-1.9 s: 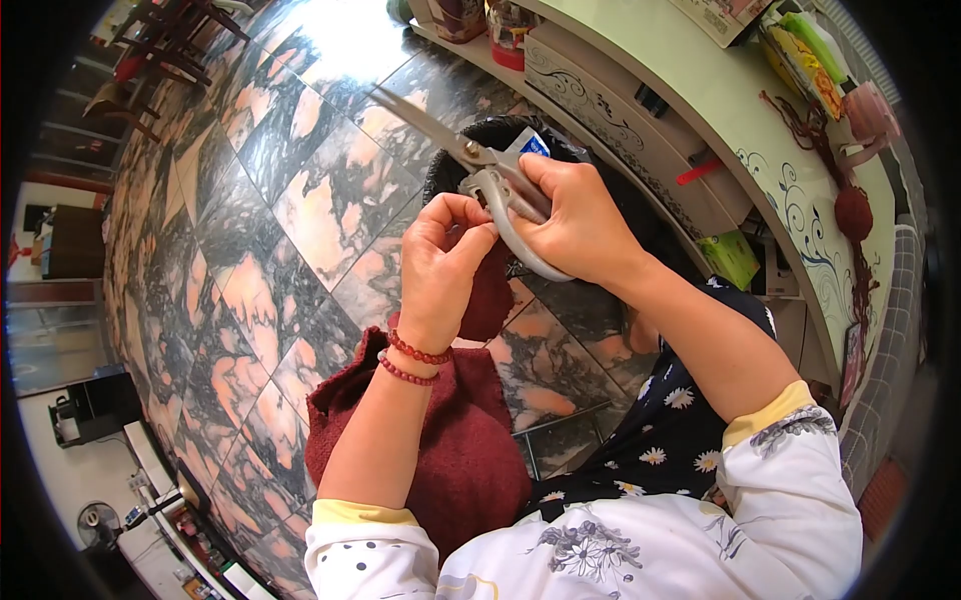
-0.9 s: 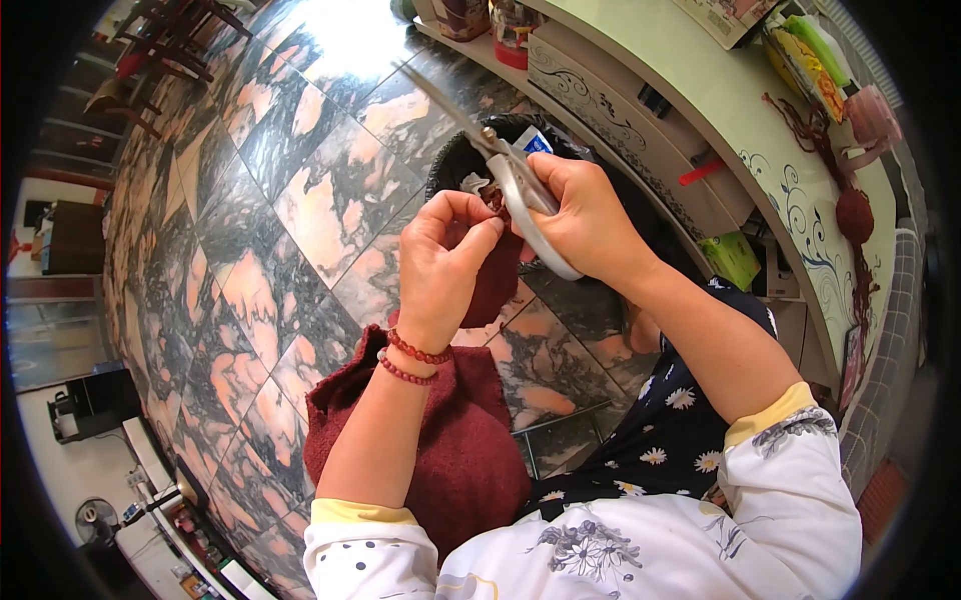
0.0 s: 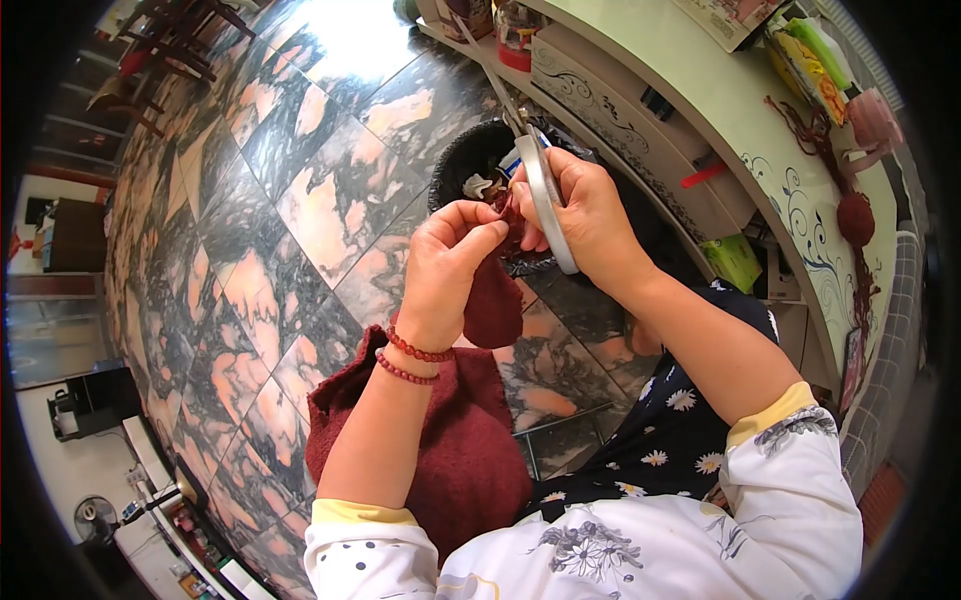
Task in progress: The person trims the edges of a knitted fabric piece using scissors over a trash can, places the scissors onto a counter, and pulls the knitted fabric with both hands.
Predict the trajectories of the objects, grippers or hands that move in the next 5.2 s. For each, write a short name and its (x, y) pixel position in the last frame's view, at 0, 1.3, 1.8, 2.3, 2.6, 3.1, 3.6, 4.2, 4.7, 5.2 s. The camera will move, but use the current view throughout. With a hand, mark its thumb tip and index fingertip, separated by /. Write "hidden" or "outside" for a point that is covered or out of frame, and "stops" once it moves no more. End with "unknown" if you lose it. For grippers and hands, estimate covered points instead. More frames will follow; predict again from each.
silver scissors: (526, 141) (528, 144) (504, 163) (501, 170) (495, 177) (517, 151) (512, 151) (503, 162) (493, 173) (516, 147)
small maroon knitted fabric piece: (493, 288) (491, 278) (497, 274) (501, 288) (506, 282) (507, 271) (498, 276) (509, 275) (517, 278) (521, 281)
left hand: (497, 226)/(498, 220) (487, 223)/(483, 216) (494, 230)/(493, 225) (492, 220)/(485, 220) (485, 230)/(483, 219) (479, 204)/(489, 203) (476, 207)/(477, 205) (459, 194)/(460, 196) (482, 197)/(476, 199) (511, 224)/(503, 222)
right hand: (515, 185)/(516, 185) (513, 203)/(517, 202) (506, 223)/(508, 223) (504, 233)/(506, 232) (499, 239)/(498, 232) (514, 210)/(516, 212) (503, 207)/(506, 211) (497, 217)/(503, 220) (491, 223)/(495, 217) (514, 199)/(516, 200)

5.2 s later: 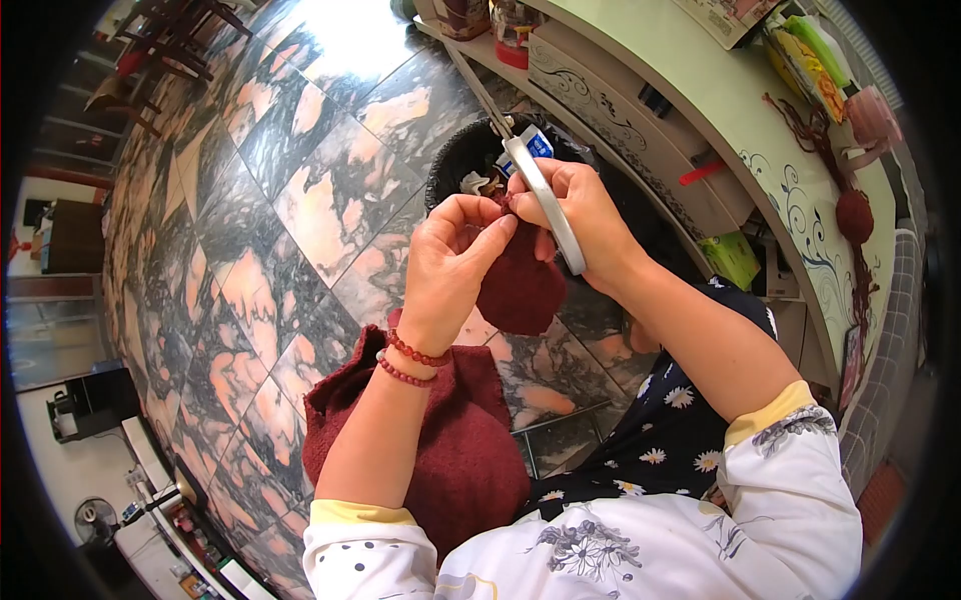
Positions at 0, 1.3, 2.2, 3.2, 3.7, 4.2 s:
silver scissors: (512, 144) (509, 153) (495, 166) (505, 152) (599, 81) (605, 82)
small maroon knitted fabric piece: (518, 279) (518, 272) (517, 273) (521, 274) (507, 203) (482, 187)
left hand: (507, 221)/(500, 220) (485, 223)/(482, 218) (484, 221)/(482, 220) (485, 203)/(491, 206) (463, 223)/(457, 219) (403, 206)/(391, 200)
right hand: (511, 196)/(513, 197) (506, 206)/(509, 210) (497, 220)/(505, 221) (504, 208)/(507, 212) (574, 126)/(572, 136) (578, 125)/(577, 130)

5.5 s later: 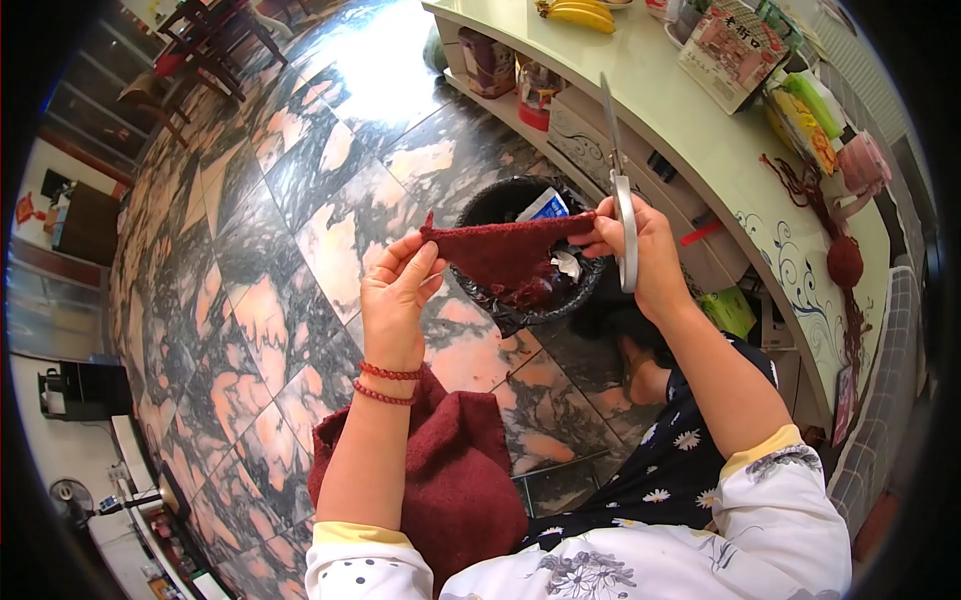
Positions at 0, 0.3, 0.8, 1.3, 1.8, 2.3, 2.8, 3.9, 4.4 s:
silver scissors: (620, 178) (594, 196) (542, 199) (555, 188) (543, 244) (530, 272) (534, 282) (548, 287) (588, 213)
small maroon knitted fabric piece: (503, 250) (481, 277) (533, 297) (514, 316) (470, 292) (484, 297) (490, 301) (494, 297) (529, 304)
left hand: (428, 249)/(422, 236) (469, 263)/(469, 248) (513, 280)/(514, 274) (511, 277)/(515, 274) (443, 250)/(448, 242) (466, 247)/(473, 248) (480, 254)/(486, 250) (481, 243)/(485, 240) (524, 252)/(528, 251)
right hand: (597, 217)/(596, 217) (568, 232)/(573, 220) (534, 249)/(544, 236) (541, 240)/(550, 229) (530, 290)/(565, 277) (529, 318)/(564, 297) (531, 322)/(564, 323) (545, 320)/(572, 337) (552, 279)/(566, 266)

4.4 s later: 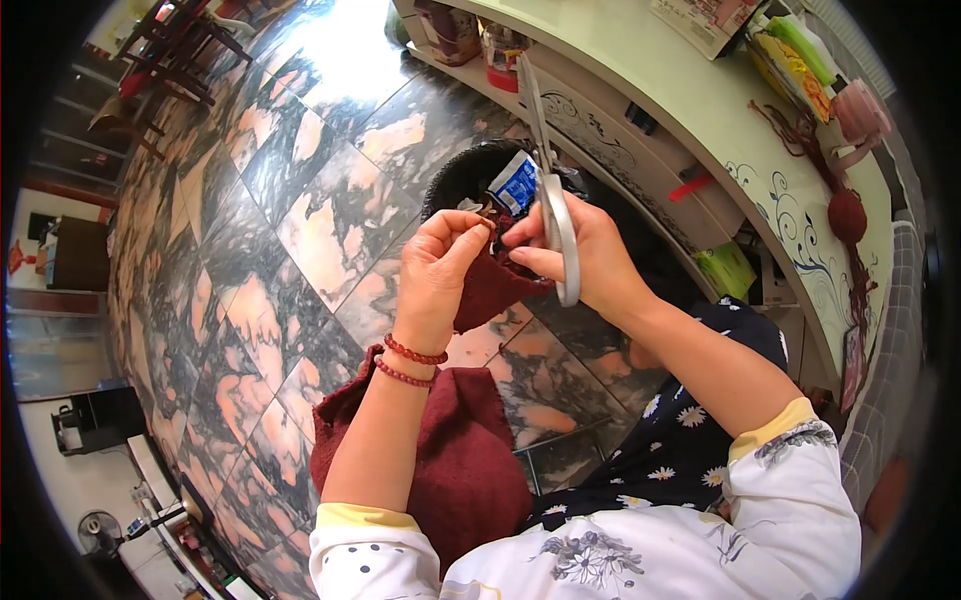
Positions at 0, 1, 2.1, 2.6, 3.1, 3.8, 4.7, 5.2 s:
silver scissors: (548, 175) (498, 184) (519, 157) (510, 165) (511, 161) (510, 162) (522, 146) (550, 130)
left hand: (481, 226)/(485, 225) (443, 217)/(448, 212) (492, 250)/(491, 247) (484, 245)/(482, 244) (479, 245)/(477, 245) (486, 246)/(484, 245) (473, 242)/(471, 242) (493, 251)/(495, 249)
right hand: (514, 254)/(529, 238) (495, 269)/(501, 252) (512, 227)/(523, 215) (502, 232)/(516, 218) (509, 231)/(519, 212) (499, 239)/(513, 225) (513, 229)/(520, 209) (527, 205)/(537, 186)

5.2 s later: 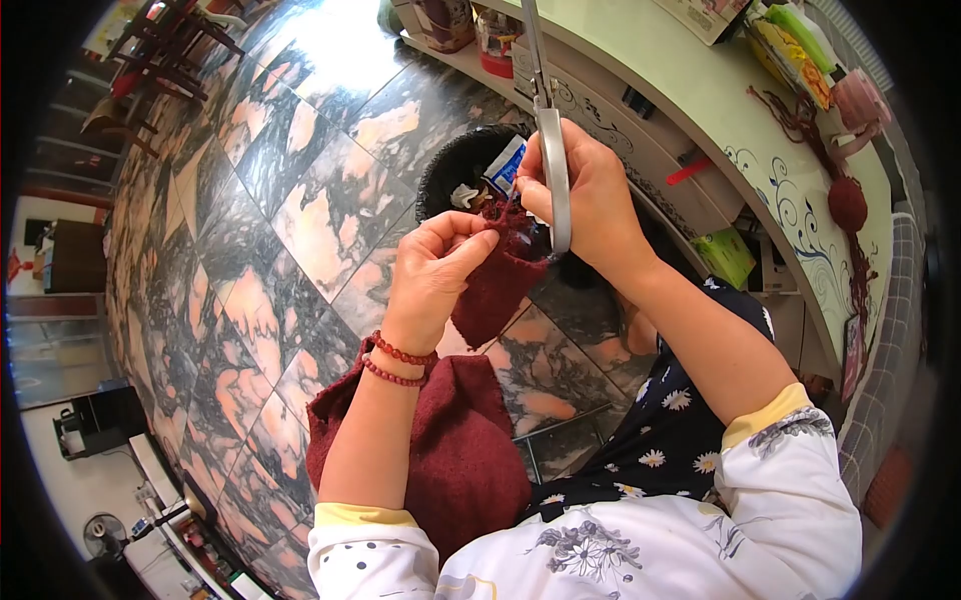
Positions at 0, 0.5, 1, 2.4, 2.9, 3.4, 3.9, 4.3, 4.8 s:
silver scissors: (545, 111) (508, 141) (498, 153) (525, 137) (527, 131) (551, 115) (592, 91) (528, 122) (513, 136)
small maroon knitted fabric piece: (493, 285) (480, 268) (479, 268) (491, 267) (494, 264) (510, 249) (487, 269) stops
left hand: (488, 235)/(491, 234) (475, 230)/(472, 223) (460, 220)/(458, 217) (470, 226)/(467, 223) (470, 223)/(471, 224) (486, 234)/(490, 231) (466, 218)/(476, 218) (467, 218)/(478, 211) (479, 225)/(484, 224)
right hand: (522, 187)/(532, 168) (491, 232)/(501, 212) (495, 243)/(498, 221) (489, 221)/(498, 207) (509, 214)/(504, 194) (535, 182)/(527, 164) (564, 145)/(559, 134) (511, 206)/(521, 189) (501, 214)/(508, 204)

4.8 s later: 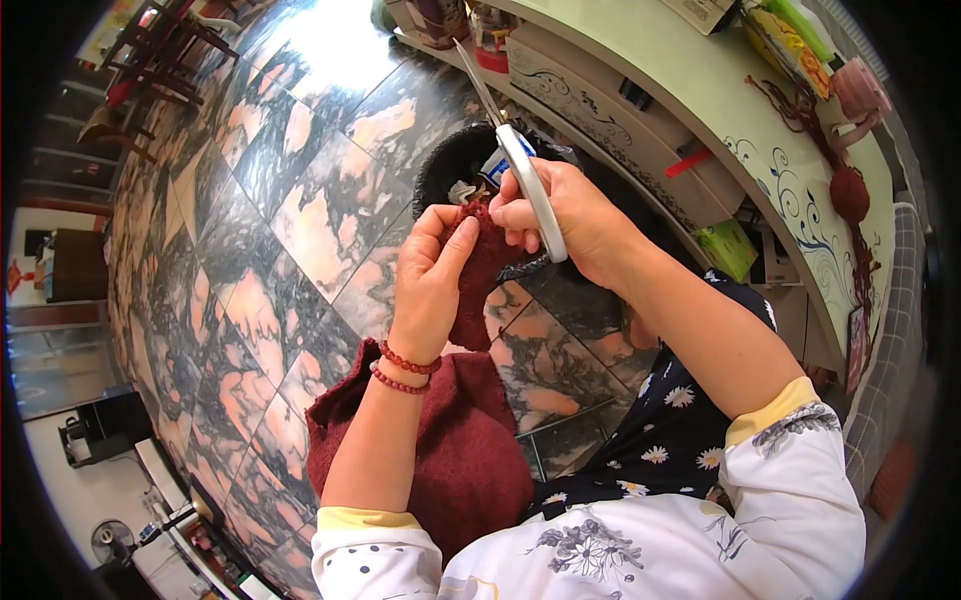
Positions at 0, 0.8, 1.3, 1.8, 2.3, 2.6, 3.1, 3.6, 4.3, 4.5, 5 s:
silver scissors: (505, 132) (510, 121) (504, 120) (508, 216) (508, 225) (507, 227) (508, 235) (515, 236) (521, 237) (519, 239) (526, 189)
small maroon knitted fabric piece: (478, 267) (470, 261) (465, 268) (414, 262) (425, 260) (427, 260) (429, 259) (431, 258) (446, 260) (445, 261) (458, 253)
left hand: (473, 224)/(478, 222) (468, 220)/(471, 217) (450, 219)/(456, 208) (389, 214)/(397, 196) (403, 216)/(411, 200) (403, 213)/(410, 200) (404, 212)/(410, 199) (408, 211)/(418, 195) (434, 213)/(442, 192) (434, 213)/(443, 193) (448, 206)/(452, 195)
right hand: (494, 212)/(502, 201) (502, 211)/(509, 193) (495, 189)/(506, 182) (517, 275)/(549, 227) (522, 281)/(544, 236) (526, 274)/(553, 246) (519, 280)/(545, 262) (524, 283)/(551, 264) (528, 281)/(557, 272) (523, 283)/(552, 283) (521, 251)/(549, 238)

